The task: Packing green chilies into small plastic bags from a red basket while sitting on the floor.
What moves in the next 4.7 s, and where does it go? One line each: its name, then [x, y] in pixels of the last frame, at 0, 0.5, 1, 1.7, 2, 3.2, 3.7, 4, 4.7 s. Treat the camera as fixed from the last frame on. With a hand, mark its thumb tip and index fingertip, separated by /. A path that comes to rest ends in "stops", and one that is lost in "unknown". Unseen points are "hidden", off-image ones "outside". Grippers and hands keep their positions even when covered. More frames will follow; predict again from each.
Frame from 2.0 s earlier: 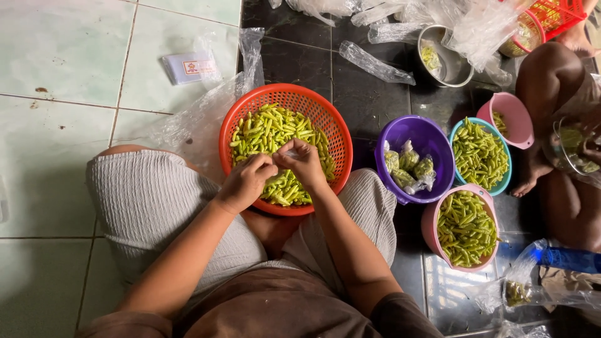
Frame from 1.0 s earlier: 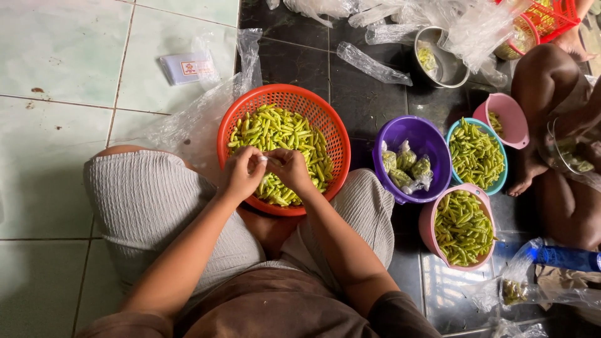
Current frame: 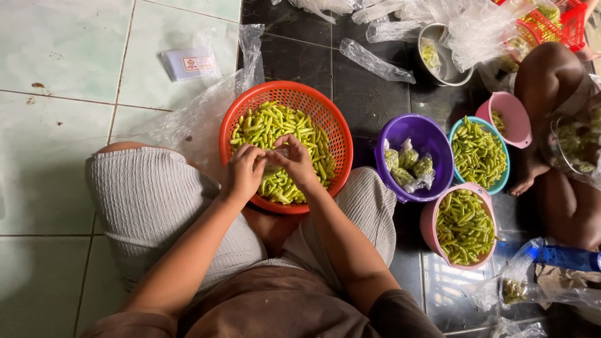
small plastic bag of green chilies: [272, 163] [263, 174] [327, 136] [433, 157] stops
long clear plastic bag: [193, 115] [193, 115] [204, 108] [251, 71] [303, 132] [286, 122] [281, 121] [273, 129] [267, 142]
left hand: [263, 161]/[262, 157] [261, 155]/[257, 155] [235, 113]/[224, 106] [223, 108]/[226, 103] [255, 144]/[261, 147] [260, 141]/[258, 139] [260, 146]/[260, 137] [268, 155]/[267, 149] [272, 156]/[264, 147]
right hand: [269, 153]/[274, 142] [257, 162]/[256, 156] [340, 118]/[332, 121] [350, 114]/[373, 100] [325, 125]/[353, 106] [265, 154]/[273, 146] [269, 151]/[277, 139] [277, 150]/[282, 142] [272, 152]/[276, 137]

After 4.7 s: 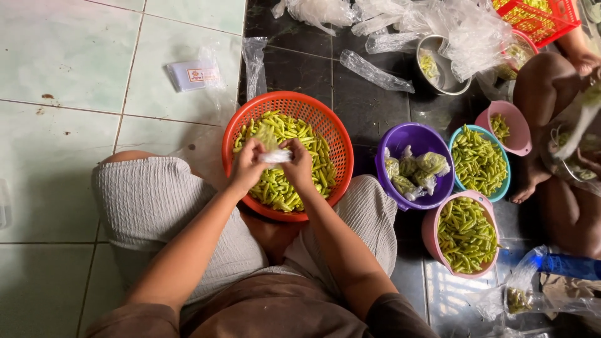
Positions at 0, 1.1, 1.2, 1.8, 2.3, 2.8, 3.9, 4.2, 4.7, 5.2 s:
long clear plastic bag: [269, 147] [279, 145] [275, 146] [261, 128] [269, 132] [260, 125] [278, 151] [281, 151] [279, 151] [286, 154]
small handful of green chilies: hidden hidden hidden hidden hidden [293, 158] [309, 160] [293, 154] hidden hidden
left hand: [274, 161]/[267, 152] [272, 164]/[273, 164] [282, 174]/[290, 175] [259, 145]/[260, 143] [266, 147]/[265, 145] [260, 143]/[258, 141] [277, 163]/[277, 162] [281, 169]/[279, 169] stops
right hand: [275, 158]/[278, 143] [291, 159]/[286, 152] [295, 157]/[292, 155] [287, 210]/[288, 160] [292, 204]/[280, 172] [289, 170]/[286, 150] [303, 164]/[304, 154] [289, 162]/[291, 149] [284, 160]/[285, 152] [286, 155]/[288, 143]

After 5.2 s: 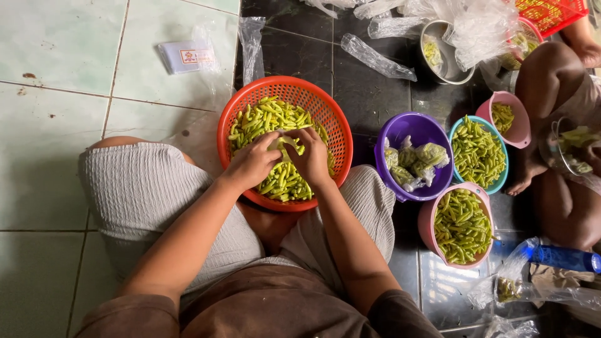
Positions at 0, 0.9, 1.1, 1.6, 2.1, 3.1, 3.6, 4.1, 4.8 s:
long clear plastic bag: [284, 143] [269, 125] [269, 124] [269, 123] [273, 129] [276, 136] [279, 142] [283, 139] [271, 129]
small handful of green chilies: hidden hidden hidden hidden [301, 150] [284, 141] [287, 141] hidden hidden
left hand: [277, 157]/[279, 157] [270, 140]/[269, 138] [269, 140]/[268, 137] [269, 139]/[267, 135] [273, 144]/[271, 139] [280, 153]/[276, 153] [283, 161]/[283, 159] [278, 153]/[277, 151] [271, 140]/[267, 137]
right hand: [285, 144]/[286, 132] [266, 172]/[276, 143] [268, 178]/[272, 146] [271, 179]/[272, 155] [295, 153]/[294, 144] [283, 148]/[286, 136] [285, 149]/[285, 131] [288, 155]/[284, 140] [289, 172]/[290, 163]

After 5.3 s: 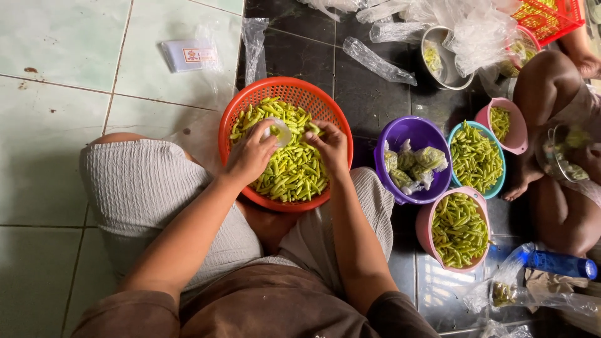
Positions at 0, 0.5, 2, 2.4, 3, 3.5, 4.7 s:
long clear plastic bag: [277, 132] [280, 136] [268, 120] [271, 125] [278, 133] [281, 139] [279, 141]
small handful of green chilies: [313, 130] [286, 138] hidden hidden hidden hidden hidden
small handful of green chilies: hidden hidden hidden [305, 132] [292, 132] hidden hidden
left hand: [276, 144]/[273, 141] [281, 152]/[278, 149] [270, 136]/[269, 134] [273, 141]/[273, 137] [283, 149]/[279, 149] [283, 156]/[283, 155] [285, 154]/[285, 152]
right hand: [304, 132]/[310, 120] [288, 148]/[284, 124] [285, 158]/[283, 150] [304, 131]/[303, 121] [292, 132]/[293, 124] [293, 143]/[289, 131] [306, 134]/[278, 128]

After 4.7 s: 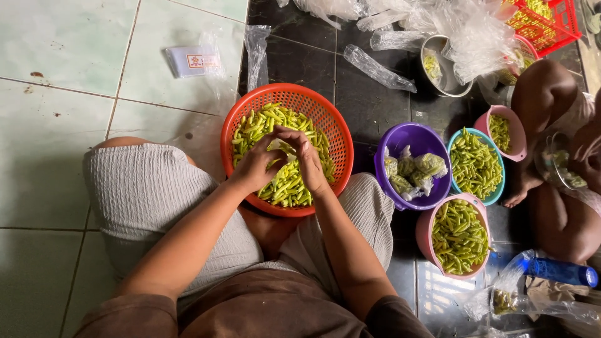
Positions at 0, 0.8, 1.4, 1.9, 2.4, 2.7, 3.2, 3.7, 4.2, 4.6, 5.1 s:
long clear plastic bag: [281, 148] [286, 142] [270, 124] [269, 130] [275, 134] [281, 140] [283, 144] [283, 142] [284, 149] stops
small handful of green chilies: hidden hidden hidden hidden [302, 149] [313, 139] [289, 146] hidden hidden hidden hidden
left hand: [286, 161]/[286, 159] [286, 161]/[286, 160] [273, 137]/[270, 139] [272, 145]/[269, 141] [276, 148]/[275, 148] [281, 156]/[279, 154] [283, 162]/[280, 160] [283, 161]/[280, 157] [284, 165]/[283, 163] [283, 164]/[281, 164] [285, 165]/[284, 159]
right hand: [307, 141]/[279, 135] [283, 150]/[291, 137] [298, 153]/[305, 143] [271, 170]/[277, 148] [296, 153]/[294, 144] [309, 141]/[308, 129] [291, 149]/[289, 140] [287, 153]/[282, 145] [286, 150]/[289, 141] [282, 153]/[288, 144] [285, 154]/[295, 141]

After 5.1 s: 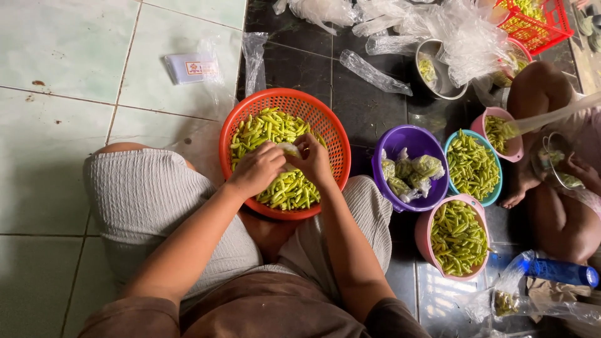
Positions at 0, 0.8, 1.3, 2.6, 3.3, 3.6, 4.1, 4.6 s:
long clear plastic bag: [286, 152] [288, 140] [300, 135] [275, 167] [248, 132] [271, 152] [280, 156] [276, 166]
left hand: [284, 168]/[283, 162] [284, 147]/[287, 146] [306, 153]/[291, 109] [264, 173]/[258, 170] [256, 137]/[260, 154] [271, 163]/[265, 162] [272, 174]/[284, 167] [270, 161]/[277, 162]
right hand: [283, 157]/[293, 144] [276, 172]/[286, 141] [280, 162]/[275, 161] [291, 169]/[289, 173] [269, 170]/[271, 171] [276, 162]/[280, 161] [281, 154]/[283, 150] [275, 156]/[276, 153]

